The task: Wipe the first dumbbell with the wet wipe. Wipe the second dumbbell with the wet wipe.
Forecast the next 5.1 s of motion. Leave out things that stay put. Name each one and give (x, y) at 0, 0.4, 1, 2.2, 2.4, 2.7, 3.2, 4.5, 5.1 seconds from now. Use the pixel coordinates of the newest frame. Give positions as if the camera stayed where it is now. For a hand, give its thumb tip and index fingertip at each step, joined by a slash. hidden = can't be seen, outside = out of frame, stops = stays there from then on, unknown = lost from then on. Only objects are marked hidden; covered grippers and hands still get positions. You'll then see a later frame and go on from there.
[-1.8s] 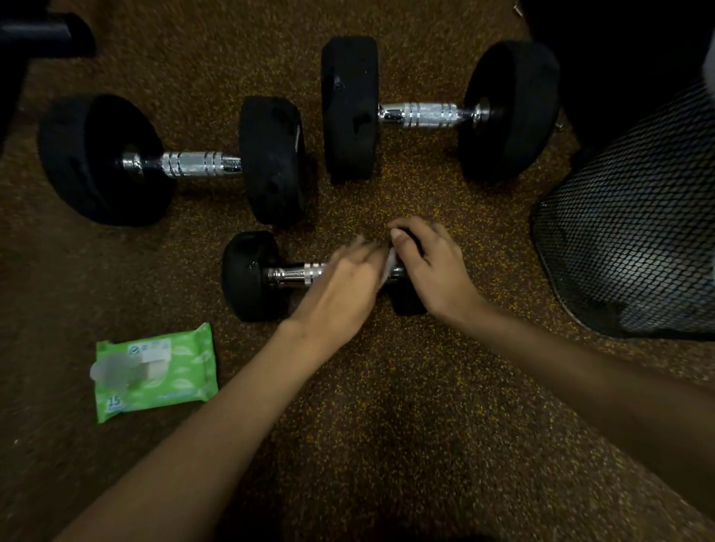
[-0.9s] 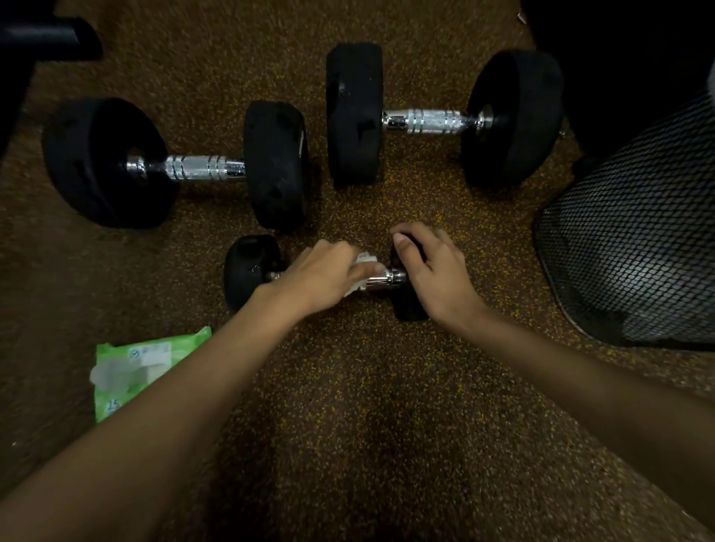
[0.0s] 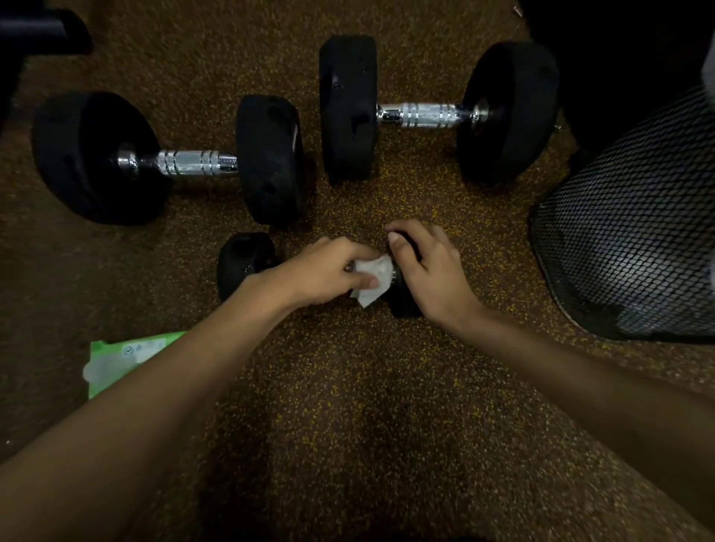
white wet wipe: (373, 278) (379, 277) (382, 277) (296, 187) (239, 145) (152, 85) (198, 109) (219, 152) (227, 153)
left hand: (377, 282)/(384, 260) (388, 274)/(382, 260) (388, 270)/(380, 267) (308, 182)/(322, 176) (246, 136)/(263, 136) (157, 73)/(168, 65) (199, 95)/(206, 96) (226, 149)/(235, 154) (229, 150)/(241, 155)
right hand: (395, 236)/(384, 228) (396, 235)/(386, 227) (396, 234)/(384, 229) (377, 234)/(380, 208) (344, 169)/(337, 139) (245, 59)/(246, 45) (232, 88)/(255, 97) (232, 93)/(253, 94) (234, 95)/(253, 95)

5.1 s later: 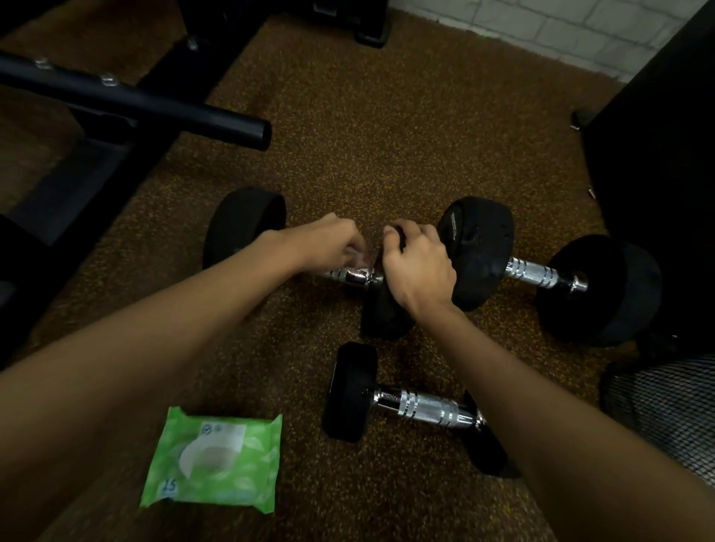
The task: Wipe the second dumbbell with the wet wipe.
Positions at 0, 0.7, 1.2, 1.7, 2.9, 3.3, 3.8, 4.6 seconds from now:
white wet wipe: (355, 260) hidden hidden (371, 258) (364, 276) (348, 286) (349, 296) (356, 278)
left hand: (360, 260)/(365, 265) (369, 260)/(368, 255) (375, 254)/(363, 253) (376, 260)/(366, 266) (358, 285)/(372, 269) (333, 289)/(344, 273) (345, 313)/(357, 286) (357, 291)/(366, 278)

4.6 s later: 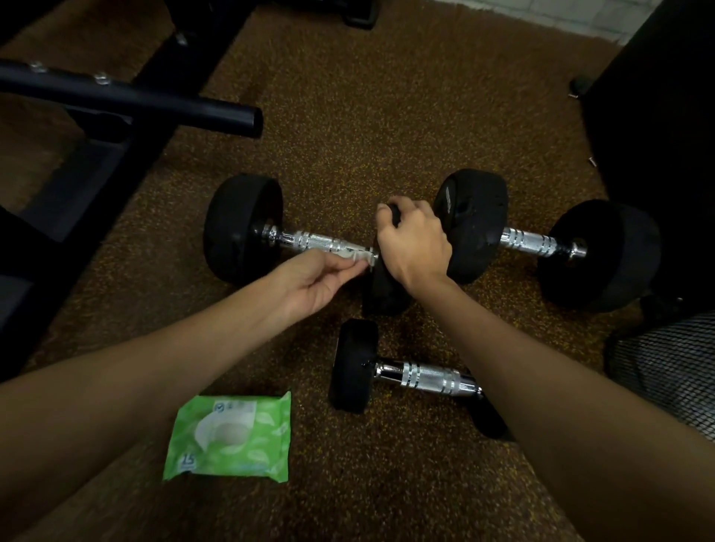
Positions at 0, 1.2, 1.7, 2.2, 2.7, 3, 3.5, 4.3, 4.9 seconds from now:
white wet wipe: (353, 255) (361, 252) (364, 227) (368, 247) (366, 255) (364, 247) (367, 260) (332, 271) (342, 272)
left hand: (355, 268)/(363, 254) (350, 260)/(368, 233) (364, 233)/(363, 237) (367, 247)/(360, 241) (350, 257)/(374, 233) (369, 235)/(357, 245) (345, 255)/(374, 231) (327, 275)/(334, 253) (339, 283)/(350, 263)

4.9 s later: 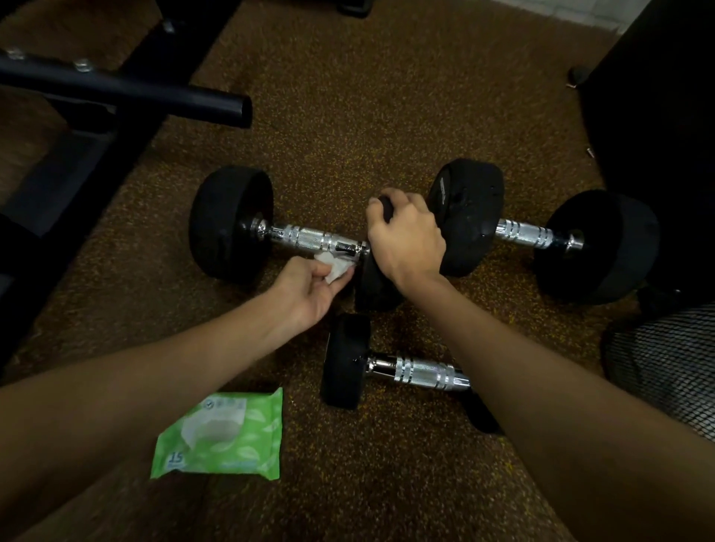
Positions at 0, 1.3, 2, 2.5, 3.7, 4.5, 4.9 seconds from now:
white wet wipe: (334, 265) (329, 239) (314, 250) (303, 191) (310, 215) (290, 219) (282, 227)
left hand: (331, 277)/(342, 256) (323, 235)/(327, 232) (283, 267)/(319, 248) (304, 183)/(291, 178) (252, 183)/(246, 158) (240, 195)/(242, 169) (240, 194)/(242, 167)
right hand: (375, 198)/(383, 191) (374, 197)/(384, 191) (375, 194)/(382, 191) (290, 181)/(298, 178) (318, 211)/(306, 209) (293, 209)/(285, 213) (282, 223)/(273, 224)

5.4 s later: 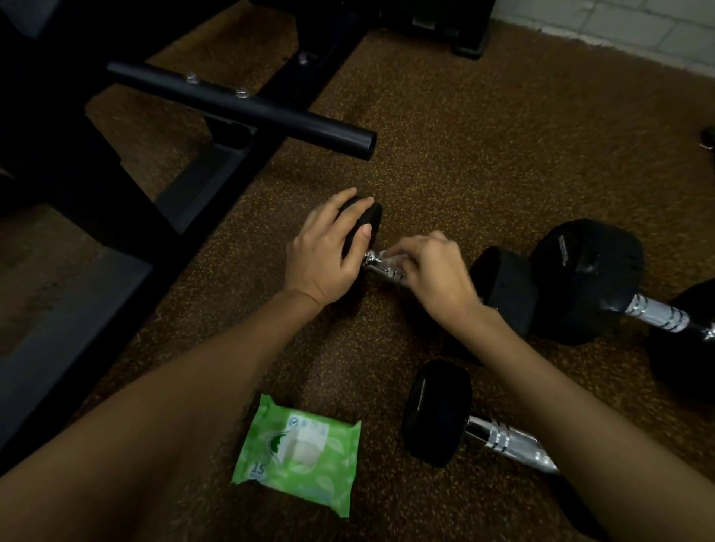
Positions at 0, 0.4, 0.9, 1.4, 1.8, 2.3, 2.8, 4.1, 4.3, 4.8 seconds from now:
white wet wipe: (391, 263) (372, 254) (371, 251) (377, 249) (375, 255) (371, 264) (368, 272) (371, 281) (373, 281) (388, 249)
right hand: (398, 258)/(384, 253) (382, 253)/(369, 250) (383, 251)/(372, 248) (389, 250)/(375, 243) (376, 250)/(380, 251) (359, 237)/(365, 248) (380, 283)/(377, 279) (367, 283)/(365, 265) (370, 278)/(362, 261) (401, 250)/(395, 243)

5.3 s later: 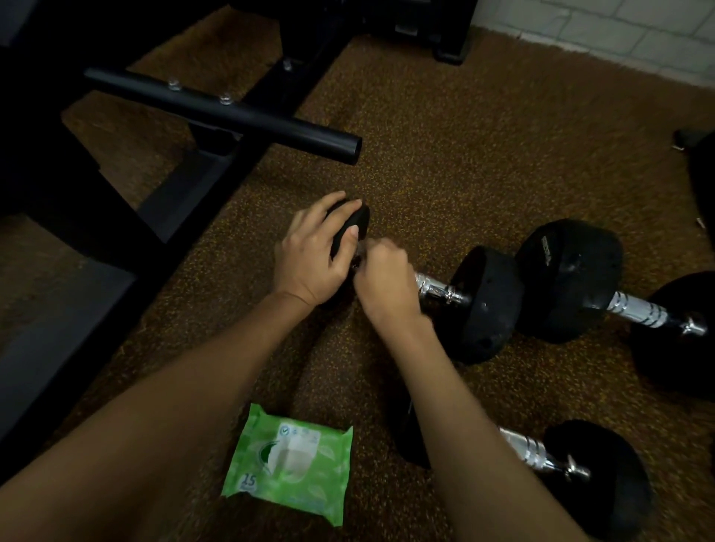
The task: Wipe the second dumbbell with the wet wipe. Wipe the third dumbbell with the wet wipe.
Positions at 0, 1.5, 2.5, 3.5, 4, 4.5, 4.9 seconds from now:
white wet wipe: hidden hidden (453, 246) outside (697, 248) (649, 292) (656, 293)
left hand: (351, 227)/(355, 202) (351, 228)/(355, 204) (367, 214)/(367, 194) outside outside/(690, 236) (648, 292)/(640, 297) (667, 303)/(640, 304)
right hand: (366, 256)/(364, 252) (368, 259)/(362, 254) (468, 242)/(448, 239) outside outside outside outside

